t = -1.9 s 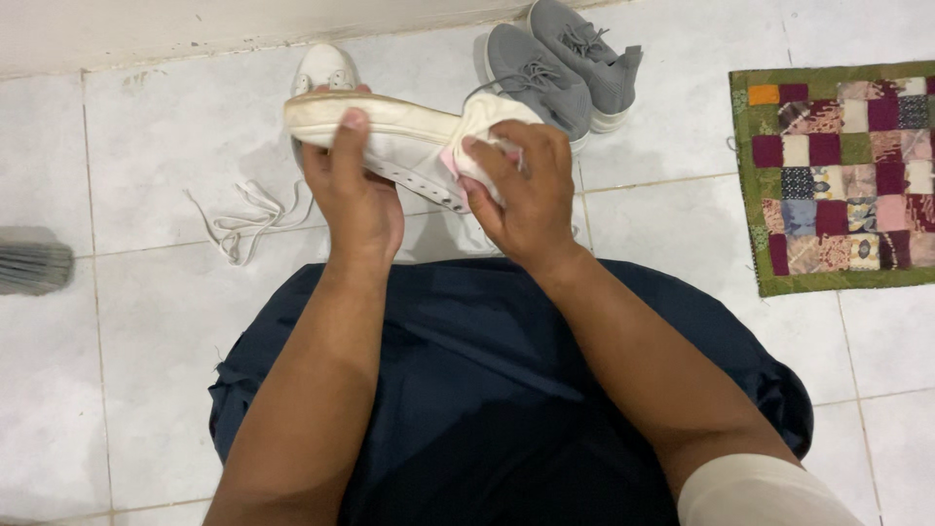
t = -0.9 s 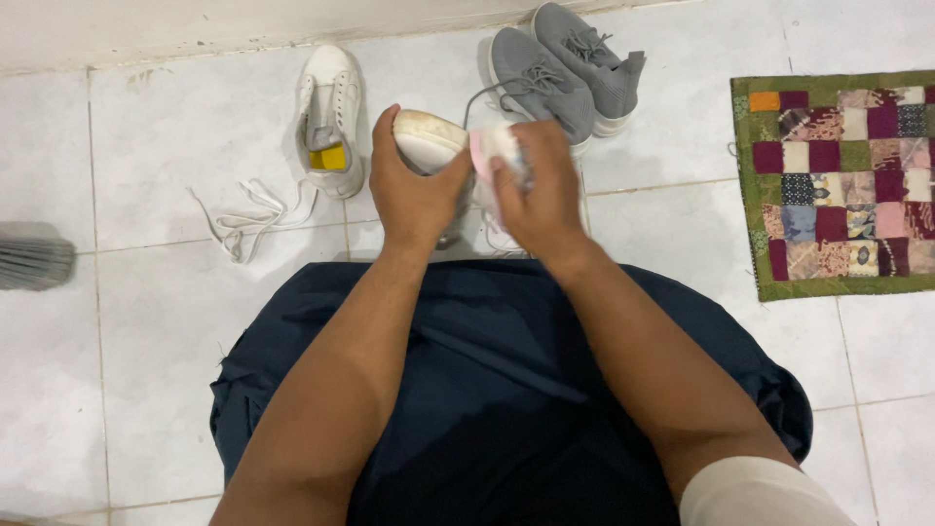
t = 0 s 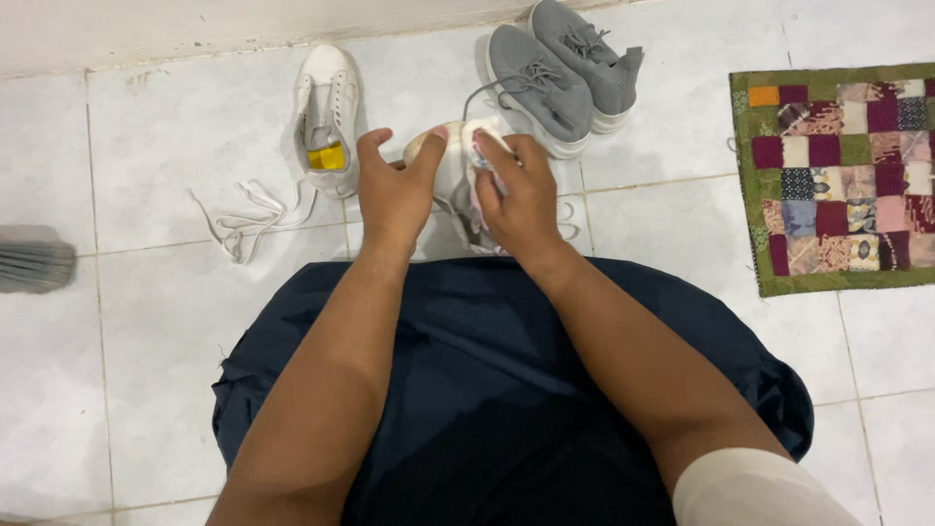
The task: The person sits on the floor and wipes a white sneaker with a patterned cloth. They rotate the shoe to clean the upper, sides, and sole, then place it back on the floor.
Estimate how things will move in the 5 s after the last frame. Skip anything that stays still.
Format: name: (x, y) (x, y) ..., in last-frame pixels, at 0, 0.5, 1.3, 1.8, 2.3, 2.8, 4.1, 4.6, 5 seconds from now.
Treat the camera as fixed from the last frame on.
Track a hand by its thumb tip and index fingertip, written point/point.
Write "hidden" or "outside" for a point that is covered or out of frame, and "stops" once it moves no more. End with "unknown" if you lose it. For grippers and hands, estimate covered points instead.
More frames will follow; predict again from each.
white sneaker: (446, 178) (449, 173) (457, 185) (456, 188) (448, 189) (437, 156) (432, 149) (417, 153) (432, 148)
white and pink patterned cloth: (484, 161) (445, 183) (502, 200) (500, 211) (491, 233) (508, 194) (532, 145) (517, 158) (494, 154)
left hand: (441, 136)/(390, 134) (434, 135)/(356, 116) (447, 151)/(362, 119) (440, 152)/(385, 133) (460, 158)/(398, 136) (456, 198)/(417, 99) (321, 152)/(370, 132) (326, 131)/(336, 122) (369, 134)/(372, 128)
right hand: (482, 169)/(475, 129) (449, 229)/(426, 216) (500, 165)/(501, 152) (504, 171)/(507, 163) (492, 194)/(500, 182) (512, 175)/(516, 159) (524, 154)/(529, 120) (498, 159)/(514, 137) (479, 189)/(478, 150)

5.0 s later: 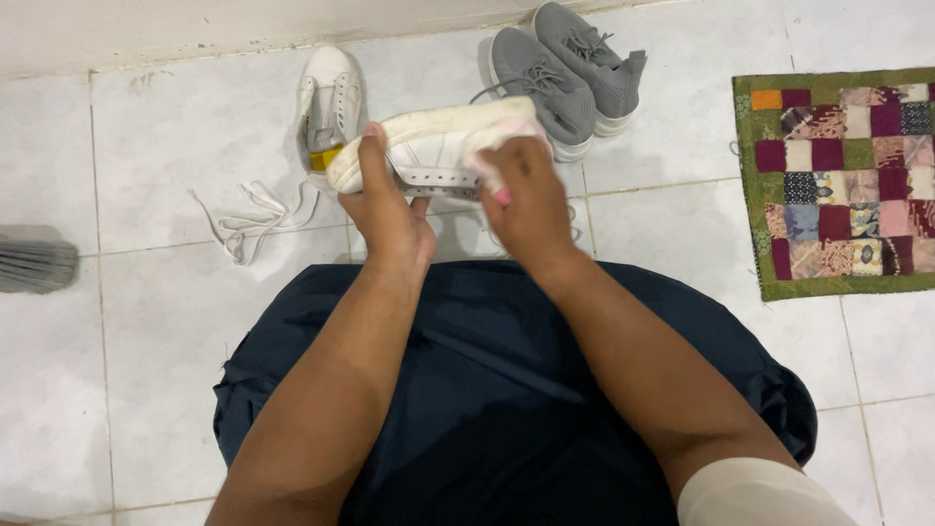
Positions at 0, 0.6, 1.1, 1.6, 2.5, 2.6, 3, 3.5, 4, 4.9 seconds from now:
white sneaker: (435, 149) (445, 151) (459, 161) (451, 156) (431, 155) (428, 153) (417, 147) (428, 158) (442, 167) (437, 158)
white and pink patterned cloth: (497, 155) (475, 184) (445, 195) (447, 200) (502, 180) (501, 179) (504, 169) (446, 176) (481, 160) (519, 165)
left hand: (372, 134)/(375, 128) (385, 138)/(395, 136) (398, 145)/(411, 151) (385, 138)/(396, 141) (364, 138)/(367, 135) (366, 137)/(368, 132) (346, 131)/(341, 124) (395, 133)/(373, 142) (421, 141)/(391, 147) (378, 130)/(368, 128)
right hand: (482, 190)/(481, 151) (467, 203)/(463, 164) (442, 215)/(436, 170) (452, 223)/(433, 176) (494, 188)/(488, 155) (501, 187)/(491, 156) (508, 185)/(514, 153) (454, 225)/(450, 180) (480, 188)/(476, 157) (515, 162)/(523, 139)

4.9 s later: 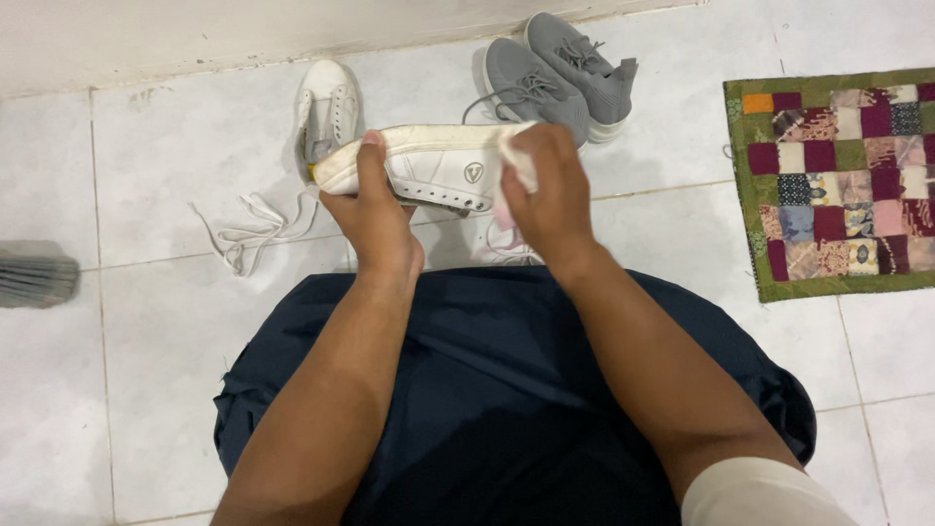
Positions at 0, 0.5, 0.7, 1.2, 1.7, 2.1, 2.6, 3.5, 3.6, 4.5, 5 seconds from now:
white sneaker: (431, 164) (416, 163) (417, 162) (416, 159) (417, 189) (452, 182) (460, 209) (436, 181) (444, 178) (441, 181) (435, 175)
white and pink patterned cloth: (513, 169) (532, 176) (493, 154) (527, 155) (508, 198) (515, 179) (528, 123) (481, 191) (511, 170) (468, 163) (490, 165)
left hand: (372, 137)/(362, 135) (352, 134)/(345, 131) (357, 139)/(349, 132) (333, 143)/(342, 134) (312, 147)/(366, 104) (459, 179)/(425, 104) (463, 258)/(484, 178) (448, 159)/(418, 114) (450, 170)/(420, 121) (459, 206)/(436, 119) (438, 175)/(396, 118)
right hand: (510, 166)/(517, 143) (545, 145)/(544, 127) (497, 186)/(489, 165) (523, 165)/(526, 144) (500, 170)/(471, 176) (533, 154)/(519, 133) (523, 164)/(521, 137) (483, 177)/(493, 161) (518, 149)/(532, 129) (486, 187)/(470, 152) (497, 179)/(505, 150)

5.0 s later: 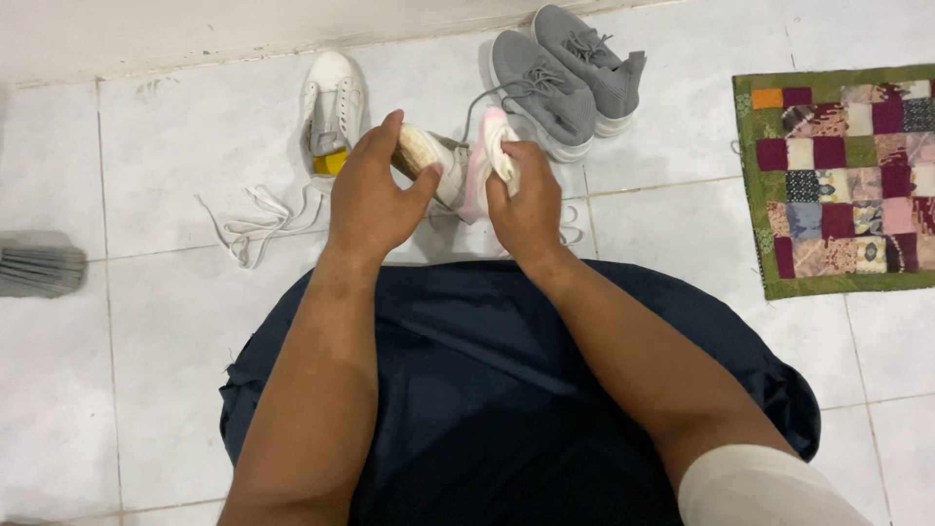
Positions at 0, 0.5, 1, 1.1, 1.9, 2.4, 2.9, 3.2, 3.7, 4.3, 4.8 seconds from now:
white sneaker: (435, 169) (444, 180) (442, 183) (436, 180) (444, 179) (444, 183) (445, 183) (442, 183) (447, 184) stops
white and pink patterned cloth: (491, 161) (500, 162) (486, 179) (467, 163) (482, 222) (471, 174) (486, 183) (477, 173) (484, 190) (507, 206) (501, 177)
left hand: (438, 170)/(397, 112) (445, 167)/(402, 122) (438, 162)/(391, 134) (438, 161)/(390, 133) (436, 154)/(384, 137) (447, 161)/(395, 143) (435, 159)/(383, 141) (444, 166)/(397, 142) (442, 161)/(394, 136) (436, 163)/(391, 123) (431, 170)/(389, 124)
right hand: (498, 175)/(507, 145) (495, 182)/(506, 151) (482, 201)/(494, 170) (469, 206)/(477, 174) (491, 198)/(493, 195) (486, 174)/(480, 149) (497, 201)/(490, 181) (486, 193)/(481, 170) (486, 208)/(487, 186) (516, 196)/(505, 182) (506, 193)/(493, 173)

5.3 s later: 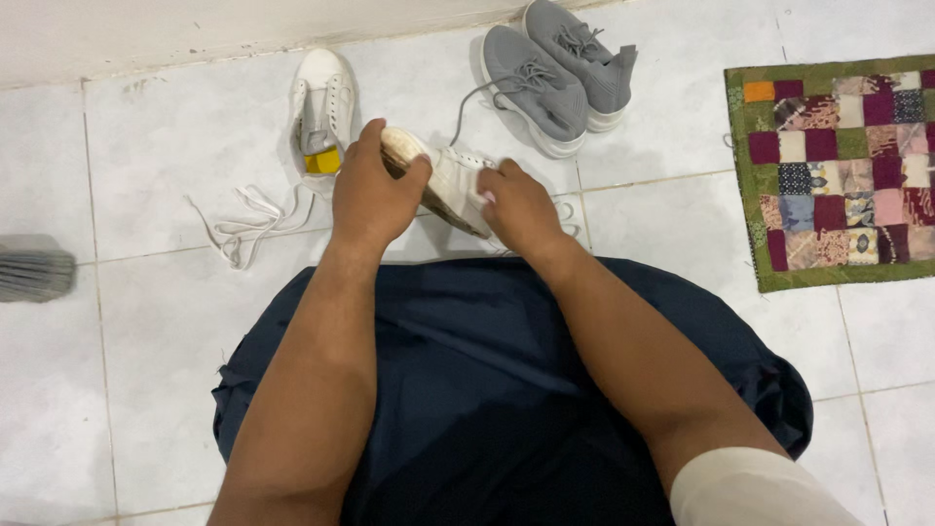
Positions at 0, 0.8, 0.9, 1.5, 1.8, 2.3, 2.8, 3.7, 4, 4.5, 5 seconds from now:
white sneaker: (443, 181) (448, 183) (441, 181) (441, 181) (447, 179) (451, 186) (437, 194) (443, 194) (443, 206) (447, 214) (456, 216)
white and pink patterned cloth: (486, 193) (506, 225) (495, 187) (476, 201) (502, 226) (513, 226) (460, 177) (468, 171) (450, 188) (450, 185) (458, 155)
left hand: (423, 159)/(377, 118) (430, 169)/(382, 122) (430, 171)/(384, 124) (432, 168)/(381, 123) (432, 164)/(379, 123) (425, 180)/(395, 121) (413, 212)/(427, 133) (431, 215)/(430, 132) (436, 218)/(445, 136) (435, 225)/(440, 125) (448, 222)/(453, 156)
right hand: (489, 206)/(484, 192) (510, 212)/(500, 205) (492, 188)/(492, 176) (476, 198)/(476, 187) (500, 217)/(500, 210) (523, 204)/(518, 196) (470, 203)/(457, 176) (482, 198)/(467, 169) (472, 209)/(456, 171) (476, 197)/(449, 167) (493, 176)/(467, 145)

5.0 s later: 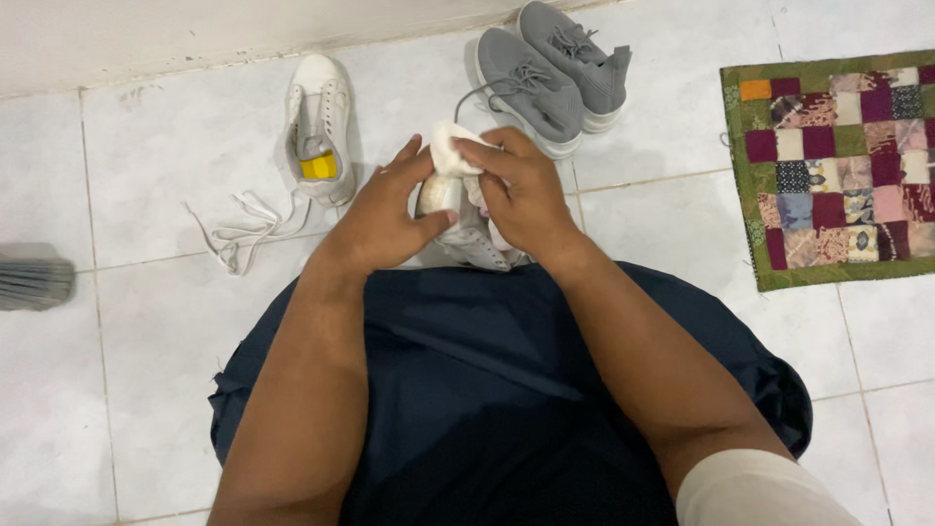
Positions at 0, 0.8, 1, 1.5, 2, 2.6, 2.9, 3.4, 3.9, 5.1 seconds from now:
white sneaker: (456, 216) (444, 210) (440, 207) (432, 178) (417, 174) (406, 171) (405, 175) (411, 138) (418, 138) (423, 158)
white and pink patterned cloth: (457, 155) (506, 235) (471, 201) (475, 184) (456, 178) (450, 182) (475, 212) (520, 108) (520, 118) (506, 138)
left hand: (447, 222)/(452, 156) (394, 203)/(399, 140) (417, 199)/(404, 144) (416, 175)/(415, 132) (422, 152)/(390, 140) (399, 131)/(321, 132) (370, 135)/(357, 139) (333, 125)/(334, 108) (353, 131)/(313, 108) (350, 139)/(341, 129)
right hand: (493, 176)/(466, 145) (493, 217)/(483, 206) (480, 201)/(466, 177) (478, 194)/(472, 172) (457, 209)/(452, 173) (452, 211)/(444, 186) (475, 210)/(474, 198) (521, 144)/(515, 115) (524, 144)/(529, 100) (520, 165)/(497, 127)

